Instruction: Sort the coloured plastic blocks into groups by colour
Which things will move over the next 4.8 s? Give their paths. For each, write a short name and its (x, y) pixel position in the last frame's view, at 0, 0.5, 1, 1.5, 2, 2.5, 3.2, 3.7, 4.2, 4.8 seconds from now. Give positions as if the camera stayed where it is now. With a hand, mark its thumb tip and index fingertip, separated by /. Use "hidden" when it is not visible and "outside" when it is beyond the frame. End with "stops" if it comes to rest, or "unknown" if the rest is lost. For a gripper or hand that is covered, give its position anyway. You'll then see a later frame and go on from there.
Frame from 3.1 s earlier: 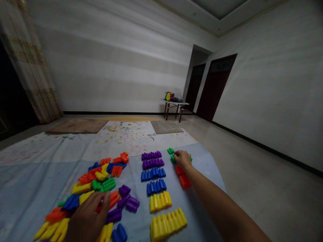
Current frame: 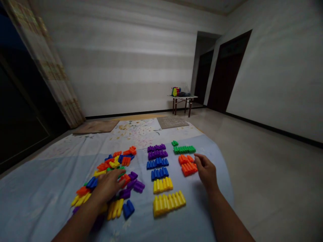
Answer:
orange plastic block: (125, 179) (124, 182) (125, 181) (127, 179) (155, 165) (181, 151) (188, 155) (183, 160) stops
left hand: (125, 178)/(126, 172) (120, 185)/(123, 175) unknown
right hand: (196, 158)/(193, 156) (209, 158)/(207, 157) (208, 160)/(206, 159) (207, 160)/(206, 159) (207, 159)/(205, 158) (208, 158)/(205, 158) (208, 158)/(204, 158) (207, 160)/(205, 160) (206, 163)/(204, 161) (204, 163)/(203, 162)

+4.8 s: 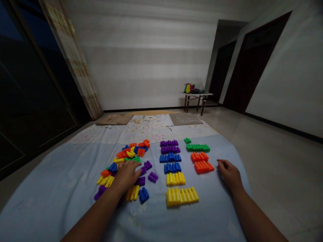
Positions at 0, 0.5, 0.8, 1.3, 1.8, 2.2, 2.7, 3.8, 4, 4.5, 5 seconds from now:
purple plastic block: hidden (141, 169) (141, 169) (141, 170) (154, 144) (162, 143) (162, 143) (162, 146) stops
purple plastic block: (148, 165) (148, 165) (148, 165) (148, 165) (148, 165) (148, 165) (148, 165) (148, 165) (148, 165) (148, 164) (154, 153)
left hand: (141, 169)/(142, 166) (144, 170)/(142, 164) (140, 172)/(143, 165) (138, 172)/(140, 168) (155, 148)/(154, 143) (163, 146)/(162, 142) (162, 147)/(161, 142) (163, 151)/(163, 143) (159, 144)/(156, 139) (147, 168)/(148, 160) (153, 157)/(153, 152)

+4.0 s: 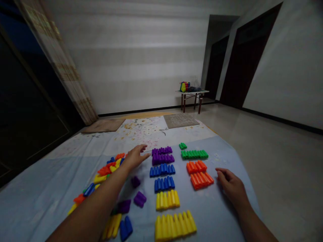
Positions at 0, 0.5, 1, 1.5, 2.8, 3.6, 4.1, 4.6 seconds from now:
purple plastic block: (135, 182) (136, 181) (143, 168) (161, 153) (162, 155) (160, 157) stops
purple plastic block: (140, 200) (140, 200) (140, 200) (140, 200) (140, 200) (140, 200) (140, 200) (139, 188)
left hand: (149, 156)/(147, 148) (136, 186)/(137, 175) (142, 173)/(143, 165) (162, 159)/(162, 151) (164, 160)/(162, 154) (148, 155)/(147, 150) (136, 205)/(139, 191) (142, 191)/(137, 183)

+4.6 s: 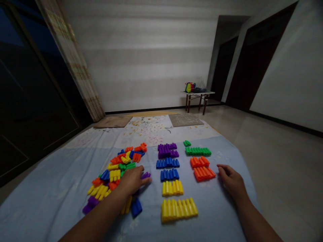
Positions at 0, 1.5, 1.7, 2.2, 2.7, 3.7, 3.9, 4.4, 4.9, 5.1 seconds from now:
purple plastic block: (146, 176) (171, 148) (171, 148) (168, 149) (168, 149) hidden hidden hidden hidden hidden
purple plastic block: (134, 190) (134, 190) (134, 190) (134, 190) (134, 190) (141, 182) (140, 180) (156, 154) (169, 144) (163, 144)
left hand: (149, 179)/(145, 172) (173, 154)/(172, 147) (172, 154)/(171, 148) (160, 138)/(159, 137) (138, 180)/(140, 177) (143, 188)/(142, 178) (140, 186)/(142, 175) (156, 159)/(157, 149) (171, 147)/(172, 140) (163, 147)/(165, 140)

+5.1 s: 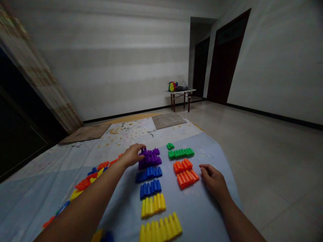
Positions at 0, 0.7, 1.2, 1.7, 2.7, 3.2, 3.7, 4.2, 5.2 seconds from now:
green plastic block: (104, 190) (104, 190) (104, 190) (108, 190) (119, 191) (153, 152) (169, 149) (172, 153) (172, 153)
left hand: (143, 157)/(146, 148) (142, 161)/(141, 150) (108, 190)/(110, 186) (106, 198)/(110, 187) (115, 198)/(116, 190) (152, 158)/(150, 151) (171, 157)/(170, 150) (167, 151)/(164, 142) outside/(121, 225)

